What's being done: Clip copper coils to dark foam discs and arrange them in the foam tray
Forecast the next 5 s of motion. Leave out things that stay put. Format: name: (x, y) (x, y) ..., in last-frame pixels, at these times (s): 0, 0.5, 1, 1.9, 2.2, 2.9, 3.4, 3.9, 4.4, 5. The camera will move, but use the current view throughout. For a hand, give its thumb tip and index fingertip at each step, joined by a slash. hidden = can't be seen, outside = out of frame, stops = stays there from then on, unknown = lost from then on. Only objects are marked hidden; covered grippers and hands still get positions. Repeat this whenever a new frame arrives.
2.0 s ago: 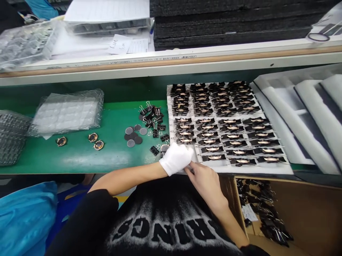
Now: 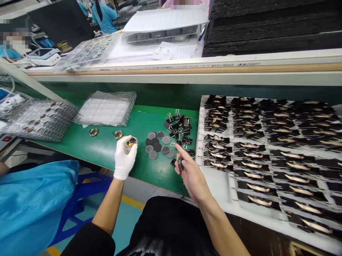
copper ring case: (131, 142) (192, 163) (190, 168) (221, 188) (217, 190) (192, 192) (202, 197) (218, 179) (232, 184) (221, 187)
dark foam disc: hidden (190, 173) (190, 170) (225, 189) (220, 191) (192, 195) (202, 201) (215, 181) (229, 188) (217, 189)
black binder clip: hidden hidden hidden (177, 162) (180, 162) (193, 174) (195, 188) (198, 176) (213, 182) (211, 195)
black binder clip: (191, 151) (191, 151) (191, 151) (191, 151) (191, 151) (191, 151) (191, 151) (191, 151) (191, 151) (197, 157)
left hand: (136, 144)/(132, 137) (186, 155)/(185, 145) (188, 159)/(188, 154) (191, 185)/(180, 173) (187, 177)/(186, 173) (181, 170)/(177, 178) (185, 190)/(180, 183) (188, 175)/(181, 182) (188, 164)/(188, 161) (190, 151)/(190, 154)

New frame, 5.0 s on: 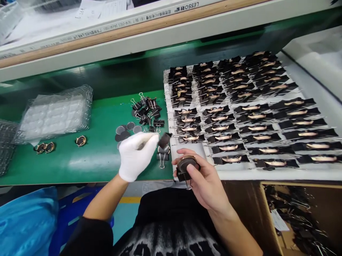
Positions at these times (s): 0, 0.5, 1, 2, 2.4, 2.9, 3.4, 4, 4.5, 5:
copper ring case: (188, 164) (184, 166) (183, 167) (185, 160) (183, 159) (181, 160) (180, 158) (188, 159) (194, 148) (193, 151)
dark foam disc: (188, 166) (184, 169) (183, 170) (184, 163) (181, 162) (179, 162) (179, 157) (189, 161) (195, 150) hidden
black binder clip: (183, 175) (182, 178) (186, 174) (192, 166) (189, 166) (187, 166) (191, 157) (198, 159) (204, 148) (204, 150)
black binder clip: (165, 140) (176, 154) (177, 154) (173, 153) (172, 153) (171, 155) (170, 155) (177, 158) (185, 149) (183, 152)
left hand: (155, 136)/(158, 139) (168, 158)/(169, 151) (171, 154)/(173, 145) (164, 151)/(168, 148) (166, 148)/(168, 147) (165, 152)/(168, 143) (169, 150)/(174, 144) (180, 161)/(182, 154) (185, 152)/(181, 137) (113, 135)/(100, 125)
right hand: (187, 164)/(179, 161) (181, 168)/(175, 164) (179, 170)/(174, 163) (181, 164)/(177, 152) (176, 163)/(172, 151) (176, 163)/(172, 149) (196, 174)/(212, 140) (200, 163)/(207, 152) (208, 160)/(213, 153) (189, 166)/(189, 158)

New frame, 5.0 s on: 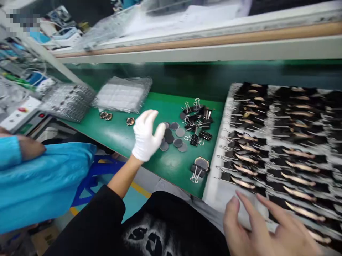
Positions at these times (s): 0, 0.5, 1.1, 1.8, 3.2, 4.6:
copper ring case: (130, 122) (133, 123) (201, 175) (201, 171) (210, 193) (236, 198)
dark foam disc: (169, 139) (169, 139) (177, 142) hidden (203, 195) (225, 199)
black binder clip: hidden hidden hidden hidden (209, 166) (204, 181)
left hand: (163, 126)/(156, 114) (138, 125)/(132, 116) (179, 146)/(176, 135) (193, 180)/(190, 180) (199, 156)/(188, 166) (198, 183)/(193, 180)
right hand: (231, 196)/(241, 189) (189, 187)/(183, 179) (222, 182)/(207, 164) (219, 180)/(207, 164) (210, 197)/(206, 186) (236, 203)/(235, 191)

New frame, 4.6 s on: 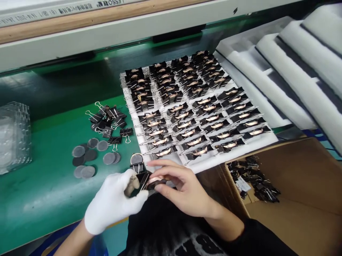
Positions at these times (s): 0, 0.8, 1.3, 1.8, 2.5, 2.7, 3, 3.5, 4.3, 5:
copper ring case: (156, 181) (158, 171) (171, 175) (155, 190) (156, 189) (164, 181) (150, 201) (98, 205) (97, 189) (93, 190)
dark foam disc: (156, 185) (159, 173) (171, 177) (156, 193) (157, 191) (164, 183) (151, 203) (98, 205) (97, 189) (93, 190)
black binder clip: (142, 181) (155, 179) (163, 190) (162, 208) (169, 199) (170, 197) (164, 204) (109, 207) (105, 190) (100, 189)
black binder clip: (126, 132) (126, 132) (127, 134) (143, 177) (143, 175) (142, 178) (115, 173) (74, 204) (82, 196) (83, 197)
left hand: (138, 187)/(131, 190) (150, 191)/(139, 202) (126, 139)/(119, 139) (127, 171)/(131, 182) (135, 184)/(127, 191) (131, 181)/(124, 188) (113, 177)/(101, 189) (57, 188)/(58, 191) (59, 165)/(55, 163) (57, 168)/(59, 164)
right hand: (156, 186)/(150, 179) (158, 173)/(155, 165) (169, 172)/(165, 168) (155, 193)/(144, 188) (155, 192)/(146, 186) (160, 183)/(153, 178) (147, 207)/(142, 199) (96, 222)/(95, 198) (100, 194)/(96, 178) (98, 192)/(89, 180)

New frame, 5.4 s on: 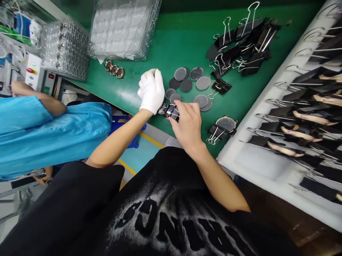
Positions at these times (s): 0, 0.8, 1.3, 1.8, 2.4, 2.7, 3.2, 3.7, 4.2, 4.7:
copper ring case: (172, 111) (182, 121) (205, 140) (242, 159) (245, 166) (270, 157) (267, 156) (270, 155) (269, 153) (268, 157)
dark foam disc: (172, 111) (181, 123) (206, 143) (244, 165) (245, 171) (272, 162) (268, 160) (270, 159) (269, 157) hidden
black binder clip: (176, 114) (187, 130) (211, 150) (251, 171) (256, 181) (292, 167) (286, 165) (290, 164) (289, 163) (287, 167)
black binder clip: (163, 110) (171, 113) (199, 134) (236, 152) (237, 157) (250, 150) (249, 148) (252, 147) (250, 146) (247, 148)
left hand: (157, 73)/(158, 72) (163, 88)/(168, 106) (204, 105)/(190, 126) (251, 121)/(213, 138) (240, 151)/(234, 150) (252, 163)/(255, 144) (244, 153)/(240, 141) (244, 150)/(230, 147) (247, 150)/(233, 145) (142, 75)/(130, 63)
right hand: (171, 116)/(172, 102) (184, 114)/(179, 126) (214, 137)/(200, 145) (232, 169)/(226, 160) (240, 174)/(249, 163) (298, 180)/outside (298, 180)/(311, 179) (298, 179)/(297, 177) (296, 177)/(295, 176) (203, 147)/(203, 144)

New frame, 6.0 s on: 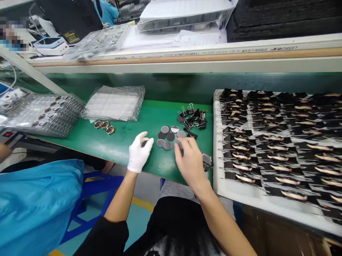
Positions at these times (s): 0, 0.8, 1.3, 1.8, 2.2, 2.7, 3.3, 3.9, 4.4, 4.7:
copper ring case: (145, 142) (186, 177) (198, 163) (200, 165) (201, 162) (198, 161) (198, 161) (201, 168) (223, 167) (218, 179)
dark foam disc: (167, 146) (182, 157) (194, 167) (200, 165) (201, 162) (197, 155) (193, 156) (205, 170) (228, 169) (223, 180)
black binder clip: (192, 136) (192, 136) (192, 136) (192, 136) (192, 136) (192, 136) (192, 136) (192, 136) (211, 156) (207, 169)
left hand: (154, 141)/(149, 134) (170, 145)/(171, 141) (189, 168)/(189, 161) (199, 173)/(193, 161) (199, 168)/(196, 155) (191, 158)/(193, 152) (190, 161)/(191, 156) (192, 141)/(190, 144) (206, 143)/(201, 154) (208, 181)/(188, 169)
right hand: (177, 145)/(175, 139) (202, 172)/(190, 164) (211, 166)/(202, 154) (209, 166)/(202, 155) (210, 165)/(204, 155) (205, 162)/(201, 153) (205, 161)/(201, 152) (206, 168)/(202, 161) (228, 169)/(226, 162) (220, 179)/(219, 172)

